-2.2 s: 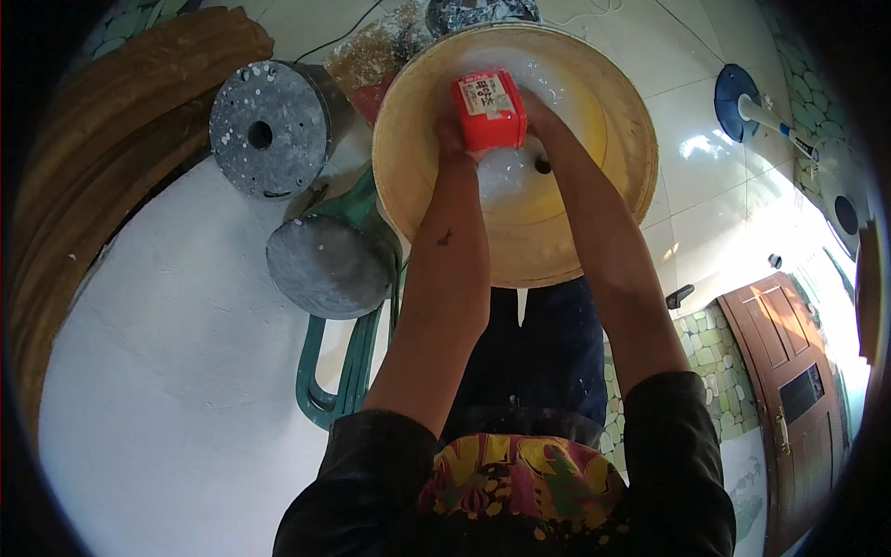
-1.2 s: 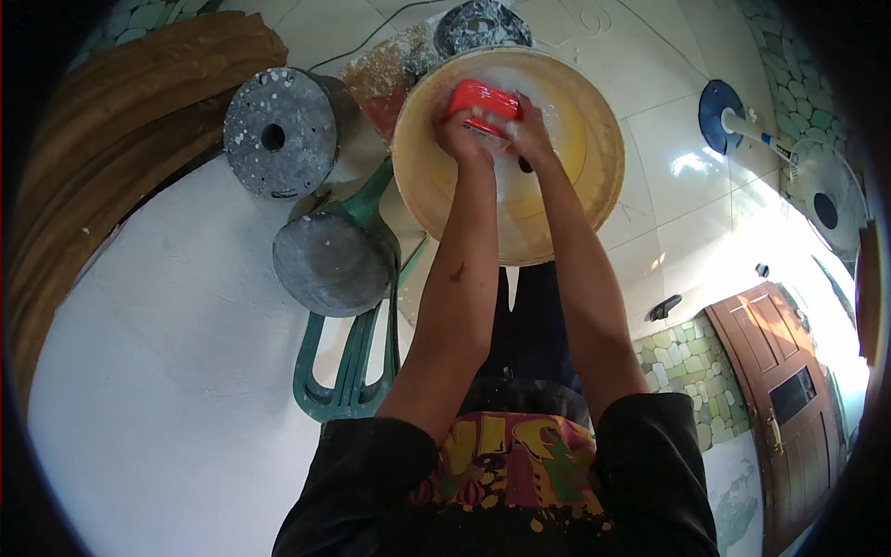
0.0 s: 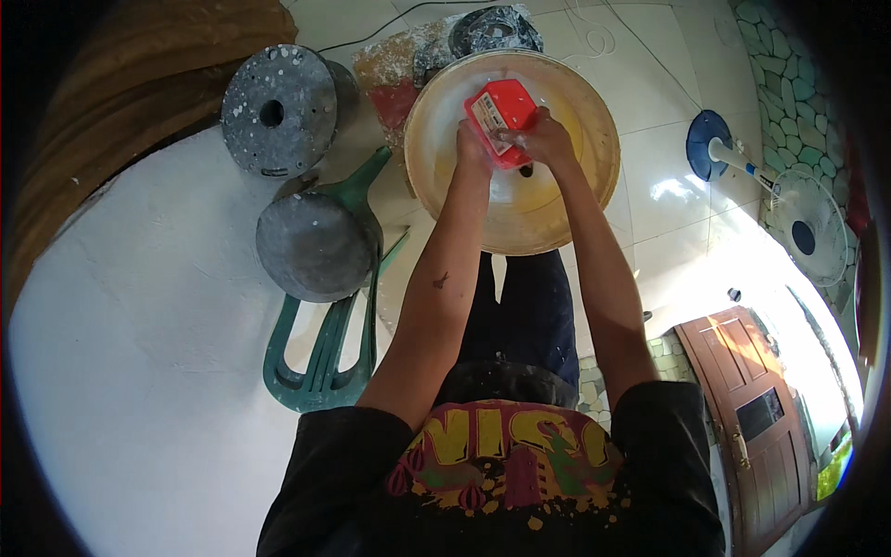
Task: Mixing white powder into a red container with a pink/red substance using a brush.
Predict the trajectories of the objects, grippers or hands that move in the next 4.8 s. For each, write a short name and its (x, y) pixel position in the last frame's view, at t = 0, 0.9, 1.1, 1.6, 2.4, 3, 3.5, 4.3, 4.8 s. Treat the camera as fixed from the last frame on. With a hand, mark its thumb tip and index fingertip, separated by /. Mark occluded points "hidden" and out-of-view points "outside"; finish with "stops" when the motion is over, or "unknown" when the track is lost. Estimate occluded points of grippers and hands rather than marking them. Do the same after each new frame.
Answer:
red plastic container: (503, 120) (500, 134) (498, 146) (501, 146) (528, 131) (528, 125) (503, 112) (501, 119) (481, 116)
left hand: (469, 110)/(489, 105) (513, 174)/(532, 164) (510, 187)/(531, 178) (540, 191)/(540, 178) (488, 150)/(501, 138) (524, 139)/(457, 110) (507, 131)/(450, 97) (510, 138)/(449, 104) (505, 130)/(440, 113)
right hand: (502, 140)/(539, 118) (555, 147)/(565, 129) (527, 159)/(537, 123) (533, 161)/(541, 130) (561, 156)/(577, 119) (559, 152)/(550, 136) (528, 184)/(514, 150) (518, 183)/(512, 171) (539, 150)/(541, 139)

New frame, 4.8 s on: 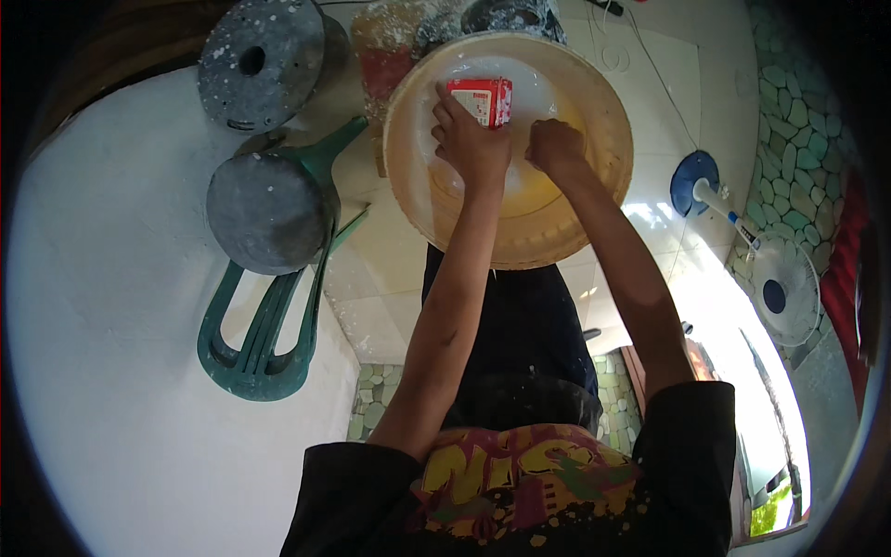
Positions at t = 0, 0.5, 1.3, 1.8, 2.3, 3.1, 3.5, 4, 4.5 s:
red plastic container: (480, 104) (474, 112) (480, 129) (472, 143) (493, 115) (489, 125) (515, 130) (507, 126) (520, 128)
black-handled putty knife: hidden hidden hidden (540, 187) (552, 160) (562, 194) (567, 179) (579, 158) (593, 150)
left hand: (503, 125)/(435, 91) (454, 98)/(441, 119) (463, 103)/(457, 114) (443, 115)/(461, 109) (502, 144)/(444, 88) (483, 120)/(467, 98) (493, 111)/(485, 96) (477, 91)/(488, 85) (497, 91)/(505, 91)
right hand: (533, 154)/(537, 143) (480, 157)/(484, 158) (508, 119)/(510, 120) (511, 152)/(510, 168) (550, 198)/(560, 151) (575, 241)/(561, 195) (579, 226)/(558, 178) (603, 206)/(592, 158) (617, 211)/(605, 156)

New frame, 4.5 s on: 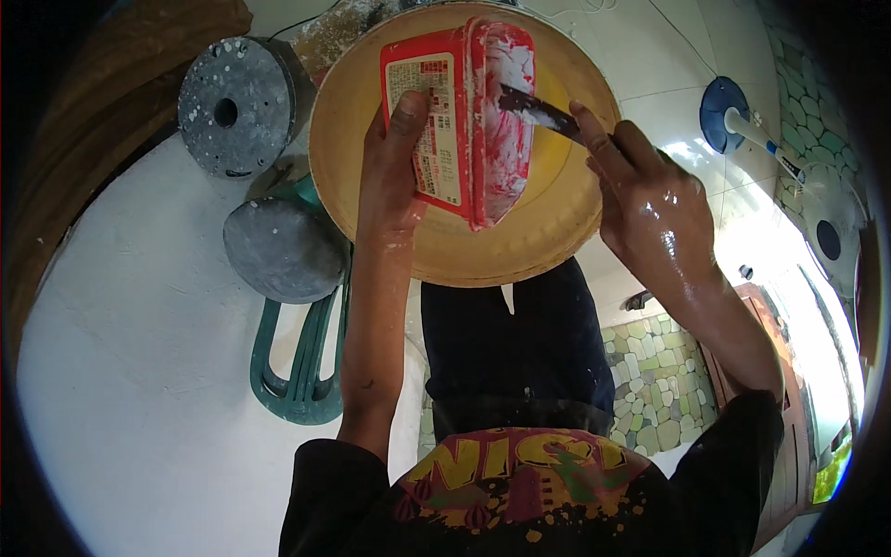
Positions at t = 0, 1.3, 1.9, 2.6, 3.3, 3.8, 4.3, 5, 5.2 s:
red plastic container: (458, 123) (472, 135) (456, 127) (426, 192) (439, 176) (455, 174) (458, 180) (435, 171) (441, 172)
black-handled putty knife: (560, 121) (542, 245) (537, 257) (571, 198) (548, 158) (527, 186) (543, 231) (539, 234) (514, 271)
left hand: (401, 95)/(433, 81) (407, 194)/(404, 110) (417, 203)/(376, 111) (331, 192)/(414, 56) (303, 245)/(403, 104) (311, 210)/(436, 84) (334, 181)/(468, 77) (388, 126)/(437, 63) (373, 141)/(432, 74)
right hand: (616, 192)/(577, 126) (566, 273)/(553, 212) (564, 287)/(554, 222) (592, 230)/(587, 172) (597, 242)/(578, 168) (574, 261)/(555, 197) (571, 248)/(547, 214) (569, 277)/(555, 219) (558, 298)/(541, 242)

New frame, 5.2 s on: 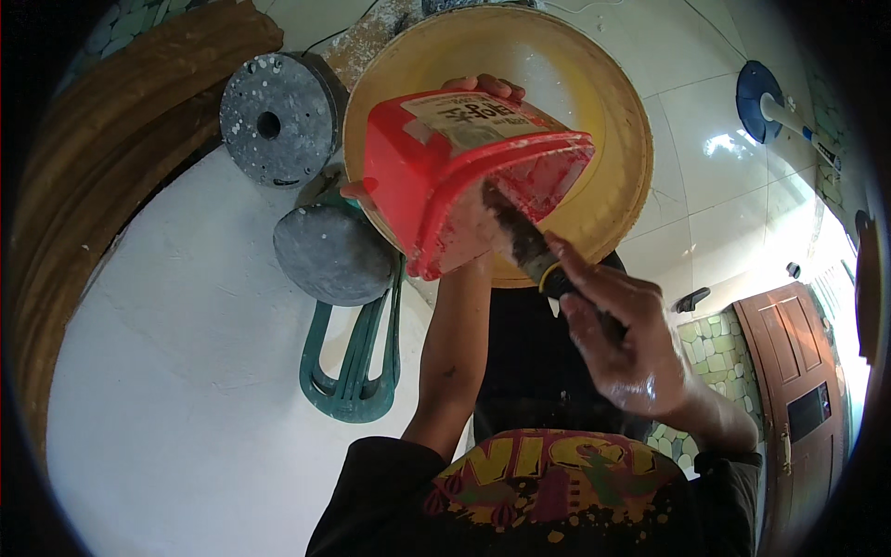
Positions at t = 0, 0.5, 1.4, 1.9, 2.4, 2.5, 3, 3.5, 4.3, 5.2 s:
red plastic container: (469, 175) (476, 172) (448, 149) (487, 168) (484, 191) (496, 190) (491, 158) (528, 181) (507, 170) hidden
black-handled putty knife: (546, 270) (567, 244) (587, 174) (584, 187) (561, 177) (573, 167) (584, 171) (577, 235) (542, 213) (485, 308)
left hand: (402, 149)/(452, 81) (376, 152)/(458, 77) (335, 174)/(415, 69) (339, 148)/(423, 82) (367, 159)/(430, 127) (389, 159)/(450, 132) (420, 145)/(480, 126) (425, 141)/(497, 124) (430, 133)/(493, 121) unknown
right hand: (590, 297)/(571, 240) (588, 291)/(573, 230) (595, 205)/(591, 162) (580, 198)/(584, 161) (604, 176)/(597, 153) (615, 171)/(607, 148) (636, 217)/(607, 166) (603, 258)/(589, 227) (566, 213)/(549, 219) (539, 318)/(492, 278)

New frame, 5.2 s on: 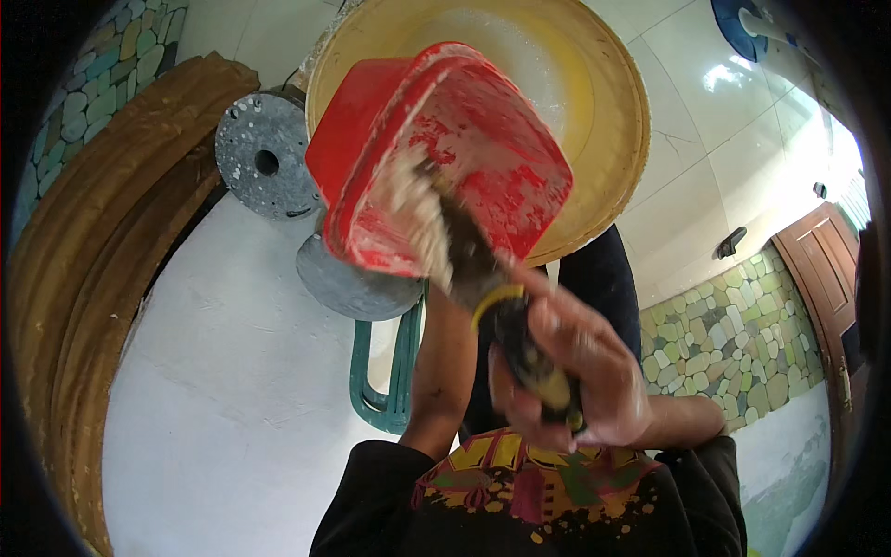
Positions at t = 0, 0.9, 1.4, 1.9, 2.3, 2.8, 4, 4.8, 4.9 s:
red plastic container: hidden hidden hidden hidden (391, 104) (416, 73) (424, 97) (488, 94) (489, 91)
black-handled putty knife: (490, 295) (533, 312) (529, 290) (522, 259) (566, 170) (546, 168) (578, 138) (529, 125) (535, 123)
right hand: (552, 295)/(494, 260) (573, 322)/(530, 282) (583, 329)/(541, 279) (554, 293)/(513, 253) (593, 192)/(561, 158) (559, 194)/(534, 156) (589, 150)/(571, 157) (512, 67)/(519, 81) (517, 62)/(516, 77)

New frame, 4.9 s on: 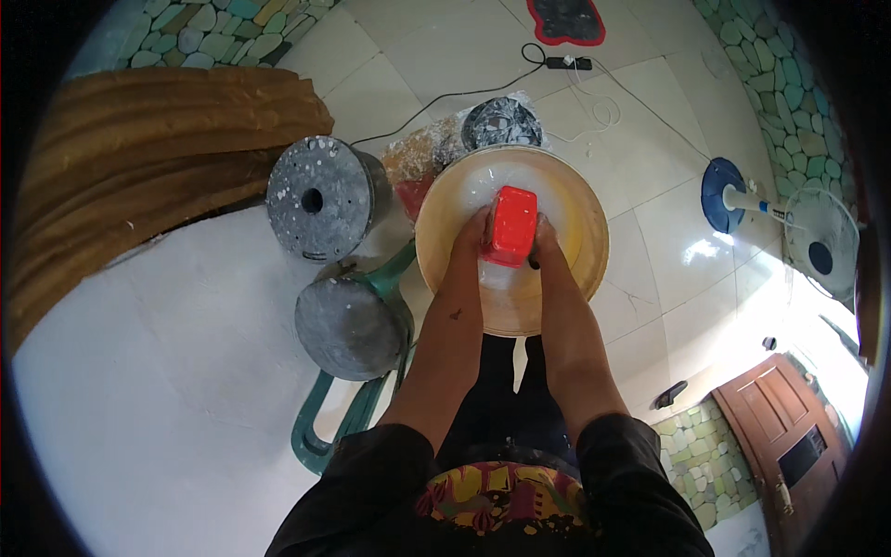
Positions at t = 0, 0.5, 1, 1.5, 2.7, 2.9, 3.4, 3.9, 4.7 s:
red plastic container: (510, 226) (514, 218) (532, 240) (532, 275) (512, 272) (508, 271) (506, 270) (506, 275) (517, 259)
black-handled putty knife: (535, 258) (539, 248) (564, 246) (555, 252) (400, 175) (412, 197) (423, 190) stops
left hand: (489, 201)/(506, 209) (490, 199)/(502, 204) (493, 215)/(506, 198) (514, 271)/(488, 234) (542, 303)/(480, 278) (540, 302)/(477, 279) (527, 291)/(478, 277) (466, 285)/(482, 267) (492, 234)/(491, 241)
right hand: (536, 211)/(530, 222) (536, 204)/(541, 215) (561, 228)/(557, 224) (557, 250)/(552, 240) (434, 154)/(418, 157) (435, 174)/(424, 180) (429, 175)/(413, 182) (522, 229)/(514, 219) (517, 239)/(517, 246)

